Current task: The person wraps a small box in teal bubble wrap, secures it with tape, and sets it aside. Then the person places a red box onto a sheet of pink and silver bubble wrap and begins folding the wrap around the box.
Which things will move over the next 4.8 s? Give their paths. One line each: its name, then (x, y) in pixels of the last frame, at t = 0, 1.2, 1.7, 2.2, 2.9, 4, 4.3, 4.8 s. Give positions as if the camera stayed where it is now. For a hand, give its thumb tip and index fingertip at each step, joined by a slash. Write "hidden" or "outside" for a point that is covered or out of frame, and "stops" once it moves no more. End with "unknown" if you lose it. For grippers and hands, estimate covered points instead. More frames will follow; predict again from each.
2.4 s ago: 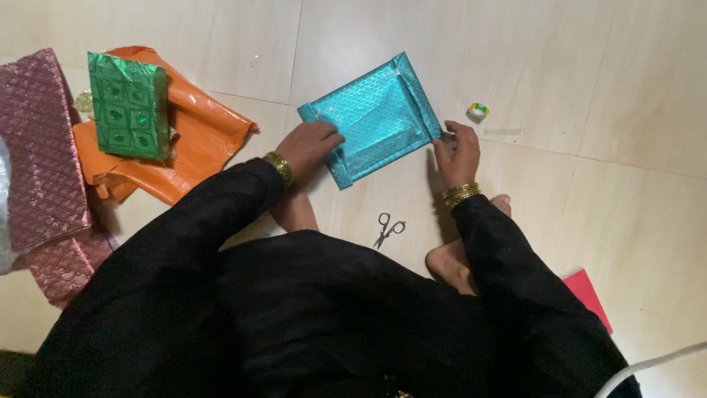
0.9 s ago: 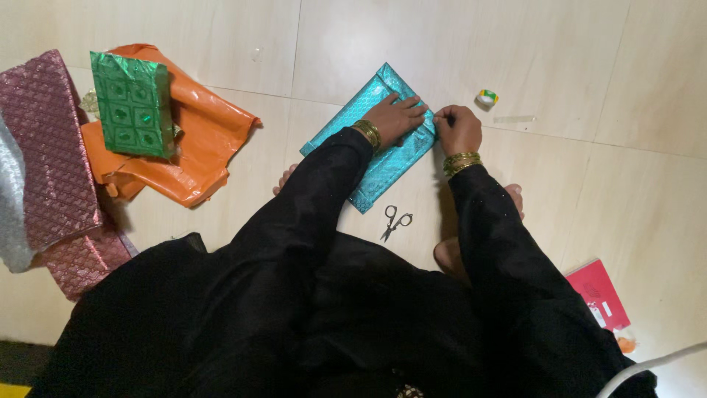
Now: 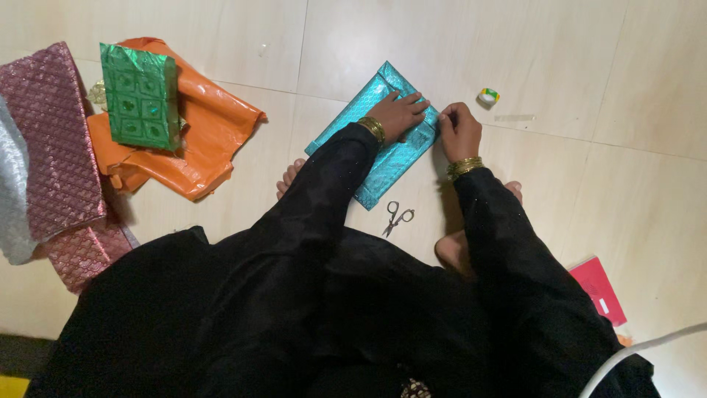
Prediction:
teal foil-wrapped package: (373, 135) (372, 133) (374, 133) (372, 131) (374, 130) (381, 120) (403, 72) (393, 72)
left hand: (399, 140)/(421, 117) (397, 140)/(421, 116) (398, 139)/(421, 116) (398, 138)/(420, 114) (397, 136)/(421, 112) (335, 109)/(335, 103) (339, 64)/(343, 58) (339, 68)/(339, 52)
right hand: (443, 114)/(446, 114) (439, 109)/(443, 107) (443, 121)/(439, 115) (433, 132)/(427, 120) (424, 142)/(414, 130) (426, 137)/(423, 137) (465, 101)/(452, 102) (444, 104)/(442, 92)

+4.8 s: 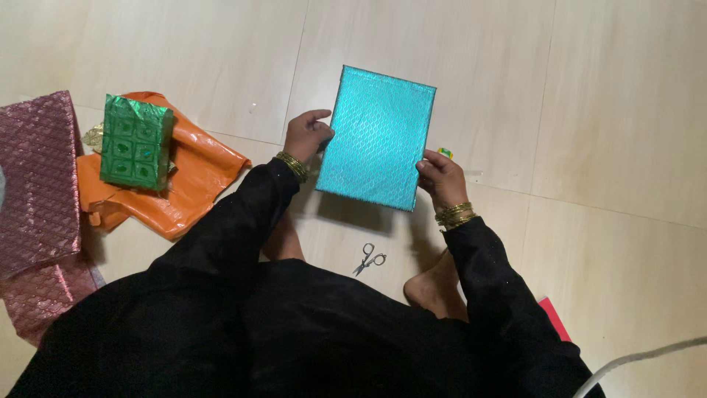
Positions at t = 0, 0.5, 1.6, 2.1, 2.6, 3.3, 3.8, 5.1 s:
teal foil-wrapped package: (377, 137) (383, 142) (385, 219) (389, 213) (392, 212) (422, 228) (440, 246) (441, 255)
left hand: (331, 132)/(332, 119) (328, 145)/(328, 137) (322, 213)/(338, 203) (321, 210)/(332, 201) (335, 224)/(343, 211) (358, 261)/(356, 273) (379, 301)/(387, 310) (351, 275)/(360, 233)
right hand: (420, 165)/(418, 154) (429, 175)/(425, 165) (439, 248)/(434, 234) (437, 249)/(434, 237) (448, 237)/(443, 223) (492, 223)/(477, 204) (525, 247)/(509, 223) (541, 255)/(553, 261)

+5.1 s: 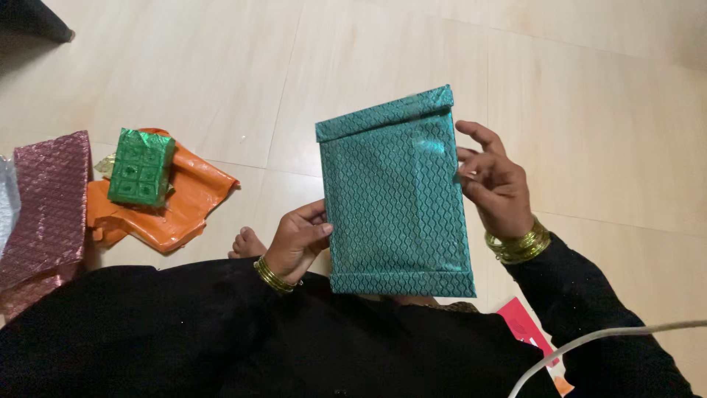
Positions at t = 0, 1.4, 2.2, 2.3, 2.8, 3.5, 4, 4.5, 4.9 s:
teal foil-wrapped package: (394, 197) (360, 222) (345, 207) (342, 208) (340, 220) (332, 212) (329, 226) (332, 229) (331, 232)
left hand: (329, 227)/(337, 201) (321, 198)/(315, 167) (328, 200)/(321, 202) (329, 201)/(322, 202) (328, 208)/(325, 207) (319, 197)/(318, 186) (322, 201)/(316, 196) stops
right hand: (460, 181)/(461, 172) (382, 185)/(379, 184) (365, 184)/(368, 175) (355, 193)/(357, 182) (349, 197)/(346, 189) (357, 191)/(356, 186) (344, 200)/(345, 194) (340, 198)/(343, 196) (337, 203)/(339, 198)

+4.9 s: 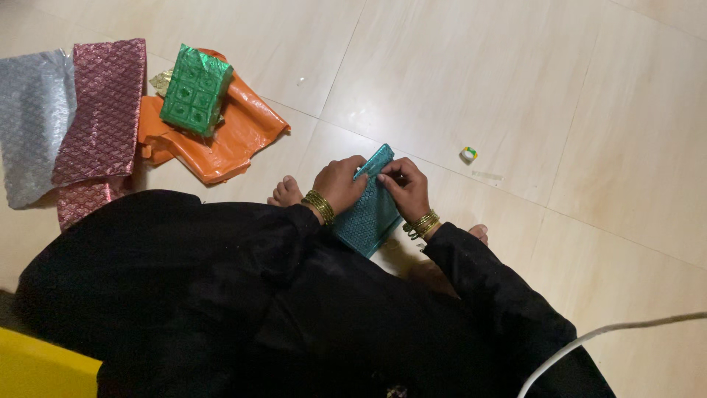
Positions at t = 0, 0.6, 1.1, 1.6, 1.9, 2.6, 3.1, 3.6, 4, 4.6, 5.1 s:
right hand: (381, 177)/(385, 173) (378, 173)/(385, 168) (378, 178)/(384, 175) (379, 177)/(385, 174) (381, 182)/(384, 179) (391, 174)/(383, 159) (382, 176)/(380, 168) (379, 176)/(375, 169) (374, 174)/(376, 163) (393, 138)/(394, 124) (382, 180)/(381, 143)

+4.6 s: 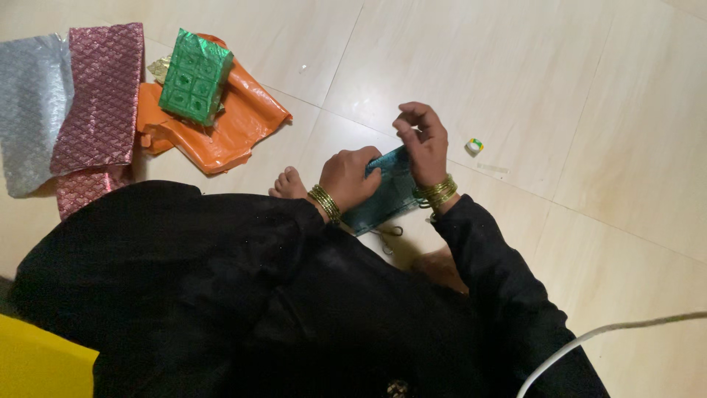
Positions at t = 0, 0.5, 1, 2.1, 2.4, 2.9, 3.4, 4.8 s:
teal foil-wrapped package: (383, 191) (379, 190) (378, 191) (380, 191) (378, 190) (381, 175) (382, 126) (556, 181)
left hand: (380, 168)/(379, 161) (375, 163)/(372, 155) (380, 162)/(371, 157) (377, 158)/(371, 153) (376, 156)/(369, 152) (355, 127)/(345, 127) (372, 139)/(365, 128) (364, 163)/(373, 158)
right hand: (400, 125)/(401, 111) (388, 170)/(387, 130) (382, 166)/(385, 144) (386, 173)/(383, 140) (386, 172)/(385, 143) (428, 169)/(415, 162) (421, 151)/(416, 141) (578, 197)/(569, 211)

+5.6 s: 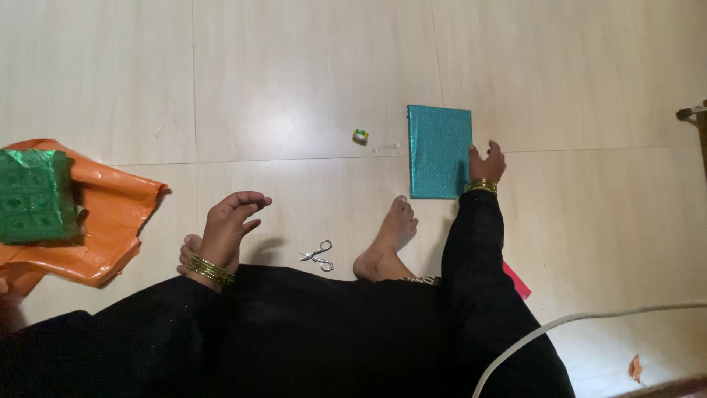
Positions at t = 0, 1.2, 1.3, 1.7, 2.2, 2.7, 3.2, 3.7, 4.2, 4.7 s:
strip of clear tape: (386, 148) (386, 145) (380, 144) (378, 141) (411, 140) hidden hidden hidden hidden hidden
flat red book-like box: (515, 282) (515, 282) (515, 282) (515, 282) (515, 282) (515, 282) (521, 280) (534, 292) (528, 202) (460, 218)
left hand: (253, 205)/(262, 200) (257, 209)/(265, 203) (257, 209)/(265, 204) (261, 210)/(269, 204) (275, 223)/(282, 219) (338, 277)/(346, 268) (343, 312)/(351, 302) (344, 303)/(350, 295) (206, 235)/(208, 220) (118, 302)/(115, 279)
right hand: (471, 145)/(491, 140) (395, 148)/(397, 145) (397, 147)/(398, 144) (397, 144)/(398, 141) (426, 144)/(431, 142) (562, 288)/(559, 286) (495, 292)/(519, 243) (529, 267)/(536, 264) (569, 181)/(561, 170) (474, 194)/(478, 185)

